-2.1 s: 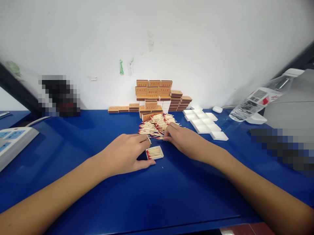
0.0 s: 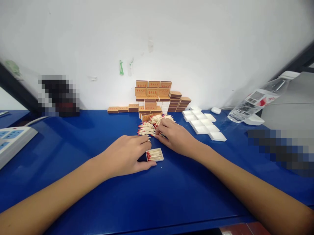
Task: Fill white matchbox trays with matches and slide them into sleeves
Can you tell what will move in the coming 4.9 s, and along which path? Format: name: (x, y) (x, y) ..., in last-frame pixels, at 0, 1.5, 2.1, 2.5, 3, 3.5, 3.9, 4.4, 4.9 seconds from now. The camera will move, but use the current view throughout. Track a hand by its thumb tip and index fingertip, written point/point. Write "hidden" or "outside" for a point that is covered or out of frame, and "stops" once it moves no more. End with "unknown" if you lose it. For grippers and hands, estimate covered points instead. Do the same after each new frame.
red-tipped wooden match: hidden (160, 139) (155, 151) hidden hidden hidden hidden hidden hidden
red-tipped wooden match: hidden hidden hidden hidden hidden (164, 135) (166, 134) (158, 148) hidden
right hand: (156, 134)/(157, 135) (162, 137)/(164, 140) (161, 152)/(164, 151) (156, 151)/(160, 154) (173, 133)/(173, 136) (168, 135)/(171, 138) (171, 133)/(174, 138) (164, 147)/(166, 151) (156, 149)/(158, 152)

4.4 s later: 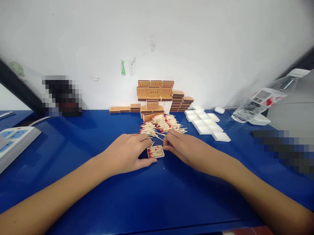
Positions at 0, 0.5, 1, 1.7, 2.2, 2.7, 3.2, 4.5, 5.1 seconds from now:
right hand: (166, 147)/(168, 151) (158, 150)/(160, 152) (161, 148)/(162, 151) (162, 147)/(162, 150) (162, 147)/(165, 150) (161, 152)/(158, 154) (162, 142)/(153, 143) (161, 148)/(161, 149) (161, 152)/(159, 152)

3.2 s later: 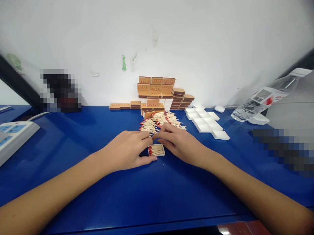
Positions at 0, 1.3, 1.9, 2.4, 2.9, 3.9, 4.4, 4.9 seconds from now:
right hand: (162, 139)/(153, 141) (161, 146)/(160, 147) (160, 149)/(159, 150) (163, 150)/(164, 153) (166, 137)/(167, 139) (170, 133)/(172, 135) (163, 132)/(166, 135) (167, 134)/(171, 138)

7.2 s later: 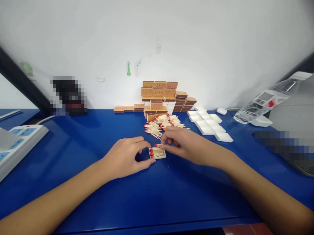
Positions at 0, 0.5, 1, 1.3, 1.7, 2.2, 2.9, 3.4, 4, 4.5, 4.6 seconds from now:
orange matchbox sleeve: (192, 99) (192, 99) (192, 99) (192, 99) (192, 99) (192, 99) (192, 99) (192, 99) (191, 98) (172, 118) (158, 132)
left hand: (152, 159)/(150, 151) (152, 159)/(151, 151) (152, 159)/(151, 151) (152, 159)/(151, 151) (152, 159)/(151, 151) (152, 159)/(151, 151) (152, 160)/(152, 152) (152, 160)/(151, 152) (152, 155)/(150, 148) (153, 149)/(151, 124) (152, 147)/(153, 126)
right hand: (161, 146)/(166, 148) (158, 151)/(163, 153) (173, 132)/(176, 135) (165, 147)/(165, 147) (166, 145)/(168, 149) (161, 149)/(162, 151) (172, 129)/(175, 132) (212, 103)/(213, 106) (188, 99)/(193, 101) (178, 114)/(179, 110) (164, 129)/(166, 123)

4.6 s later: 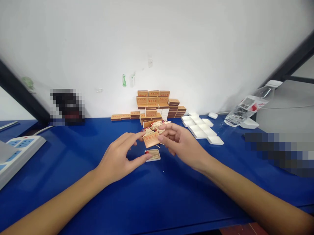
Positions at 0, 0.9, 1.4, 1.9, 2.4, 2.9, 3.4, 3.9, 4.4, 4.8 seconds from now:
white matchbox tray with matches: (153, 155) (159, 149) (162, 144) (162, 141) (162, 140) (162, 136) (166, 140) (168, 142) (169, 137) (149, 138)
orange matchbox sleeve: (152, 139) (144, 139) (147, 144) (147, 142) (147, 140) (148, 138) (153, 142) (154, 143) (158, 139) (157, 137)
left hand: (148, 154)/(148, 133) (138, 146)/(140, 136) (140, 149)/(143, 138) (142, 148)/(142, 137) (143, 145)/(141, 136) (145, 146)/(142, 135) (149, 150)/(145, 138) (151, 151)/(148, 139) (154, 147)/(150, 135) (155, 145)/(152, 132)
right hand: (158, 136)/(160, 131) (162, 156)/(161, 148) (166, 148)/(162, 139) (164, 146)/(160, 137) (164, 142)/(161, 135) (162, 138)/(162, 131) (162, 135)/(161, 139) (163, 136)/(161, 140) (172, 129)/(160, 127) (169, 134)/(149, 130)

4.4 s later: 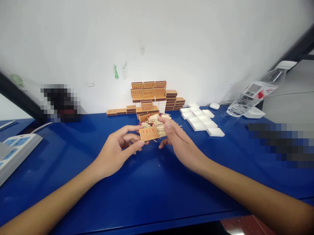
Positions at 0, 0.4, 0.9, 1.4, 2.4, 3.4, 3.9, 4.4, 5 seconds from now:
white matchbox tray with matches: (161, 131) (139, 133) hidden hidden hidden hidden hidden hidden hidden
orange matchbox sleeve: (149, 133) (147, 131) (114, 108) (120, 107) stops
closed orange matchbox: (112, 112) (112, 112) hidden hidden (110, 113) (129, 104) stops
left hand: (146, 141)/(144, 129) (147, 140)/(145, 125) (118, 109)/(116, 108) (118, 110)/(115, 108) (114, 115)/(108, 111) (129, 107)/(126, 106) (124, 112)/(116, 105) (122, 112)/(117, 105) (132, 133)/(129, 135)
right hand: (165, 121)/(153, 120) (160, 126)/(141, 124) (155, 130)/(148, 137) (156, 131)/(157, 140) (160, 131)/(160, 136) (160, 134)/(160, 139) (163, 131)/(162, 136) (166, 126)/(165, 131) (195, 129)/(197, 131)

